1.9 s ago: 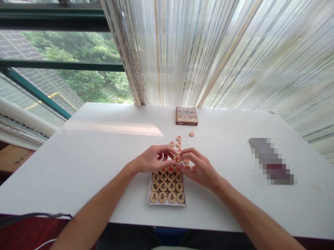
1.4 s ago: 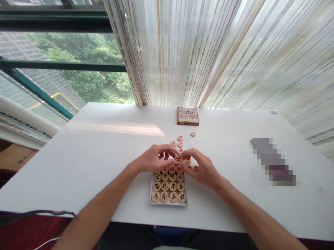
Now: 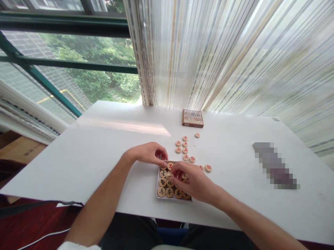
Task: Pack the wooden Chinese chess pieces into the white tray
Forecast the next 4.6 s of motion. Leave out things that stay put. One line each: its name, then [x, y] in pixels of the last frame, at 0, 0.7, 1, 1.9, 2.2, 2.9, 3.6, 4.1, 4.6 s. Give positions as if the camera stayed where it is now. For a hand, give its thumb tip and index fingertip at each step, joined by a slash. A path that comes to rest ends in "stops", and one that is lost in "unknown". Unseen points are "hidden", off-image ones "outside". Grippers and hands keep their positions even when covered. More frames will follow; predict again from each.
left hand: [167, 168]/[166, 163] [167, 166]/[166, 163] [167, 166]/[166, 163] [168, 167]/[166, 163] [170, 159]/[167, 161] [175, 164]/[170, 163] [175, 167]/[171, 163] [177, 163]/[171, 163] [176, 160]/[170, 162]
right hand: [172, 177]/[172, 176] [166, 174]/[164, 174] [167, 179]/[164, 179] [179, 166]/[173, 163] [203, 135]/[199, 133] [207, 143]/[206, 140] [204, 146]/[200, 139] [199, 148]/[187, 141] [198, 145]/[191, 143]

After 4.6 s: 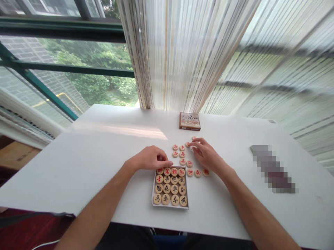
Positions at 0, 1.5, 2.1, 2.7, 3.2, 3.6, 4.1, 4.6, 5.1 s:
round wooden chess piece with red character: [188, 144] [181, 157] [178, 157] [177, 157] [178, 160] [180, 157] [176, 167] [170, 179] [167, 178]
left hand: [172, 164]/[167, 166] [177, 156]/[176, 157] [178, 158]/[179, 156] [177, 161]/[178, 156] [177, 162]/[177, 157] [172, 169]/[172, 161] [170, 172]/[171, 165] [171, 169]/[170, 166] [171, 169]/[170, 167]
right hand: [195, 148]/[188, 146] [184, 160]/[180, 156] [181, 162]/[179, 159] [180, 163]/[179, 159] [179, 166]/[178, 160] [182, 161]/[182, 157] [180, 169]/[178, 167] [173, 182]/[171, 184] [169, 180]/[167, 181]

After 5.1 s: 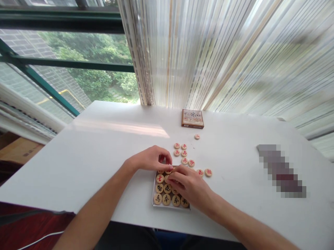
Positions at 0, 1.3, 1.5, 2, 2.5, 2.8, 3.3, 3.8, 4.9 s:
round wooden chess piece with red character: [192, 163] [192, 163] [192, 163] [192, 163] [192, 163] [192, 163] [191, 162] [196, 154] [186, 157]
left hand: [172, 169]/[171, 167] [172, 167]/[171, 167] [173, 168]/[171, 167] [174, 168]/[171, 167] [173, 169]/[171, 167] [174, 167]/[172, 167] [174, 168]/[171, 167] [174, 167]/[172, 167] [181, 156]/[180, 150]
right hand: [170, 180]/[168, 181] [173, 187]/[168, 185] [184, 171]/[181, 172] [214, 142]/[212, 145] [209, 148]/[208, 149] [201, 145]/[199, 135] [192, 161]/[191, 155] [196, 152]/[197, 152] [188, 163]/[188, 157]

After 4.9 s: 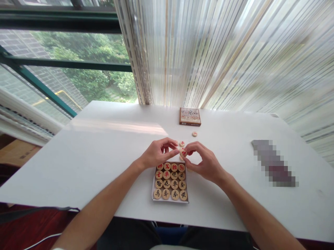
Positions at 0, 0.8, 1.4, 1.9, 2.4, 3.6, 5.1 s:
round wooden chess piece with red character: [183, 153] [181, 153] [179, 152] [178, 153] [178, 153] [180, 151] [192, 171]
left hand: [179, 152]/[178, 147] [180, 157]/[182, 151] [179, 157]/[180, 150] [179, 159]/[181, 151] [177, 159]/[181, 151] [178, 158]/[180, 149] [168, 179]/[168, 163]
right hand: [185, 158]/[185, 153] [183, 159]/[184, 154] [183, 157]/[182, 151] [182, 155]/[182, 153] [182, 155]/[183, 154] [183, 153]/[182, 150] [194, 178]/[190, 169]

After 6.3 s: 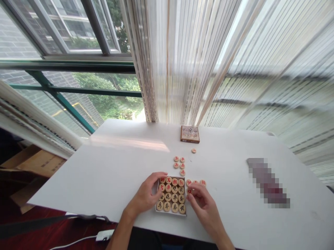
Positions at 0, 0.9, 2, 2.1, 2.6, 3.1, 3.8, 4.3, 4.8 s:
round wooden chess piece with red character: [189, 191] [187, 193] [187, 192] [187, 192] [188, 194] [186, 195] [174, 191] [174, 191] [178, 192]
left hand: [162, 187]/[168, 176] [180, 194]/[182, 184] [182, 185]/[183, 181] [181, 185]/[183, 180] [176, 183]/[178, 178] [184, 201]/[188, 194] [174, 196]/[175, 187] [173, 193]/[173, 189] [176, 194]/[178, 191]
right hand: [191, 195]/[189, 187] [188, 196]/[185, 189] [189, 195]/[188, 188] [188, 195]/[187, 188] [190, 195]/[187, 189] [190, 197]/[186, 191] [192, 198]/[189, 195] [190, 199]/[186, 196] [188, 200]/[186, 196]

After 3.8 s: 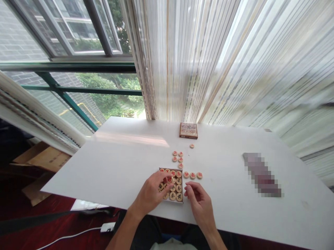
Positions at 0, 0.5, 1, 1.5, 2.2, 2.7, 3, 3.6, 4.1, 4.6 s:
round wooden chess piece with red character: [172, 180] [171, 180] [175, 181] [178, 183] [173, 182] stops
left hand: [172, 185]/[173, 177] [171, 182]/[171, 179] [174, 184]/[176, 181] [172, 186]/[175, 183] [164, 184]/[167, 178] [162, 184]/[167, 178] [162, 183]/[167, 178] [162, 182]/[167, 179] [159, 178]/[163, 172] [164, 162]/[169, 159]
right hand: [189, 187]/[186, 185] [187, 188]/[184, 187] [185, 189]/[183, 186] [182, 187]/[180, 185] [174, 181]/[175, 184] [176, 188]/[171, 183] [176, 190]/[172, 182] [179, 190]/[173, 182] [208, 179]/[205, 173] [206, 181]/[204, 173]

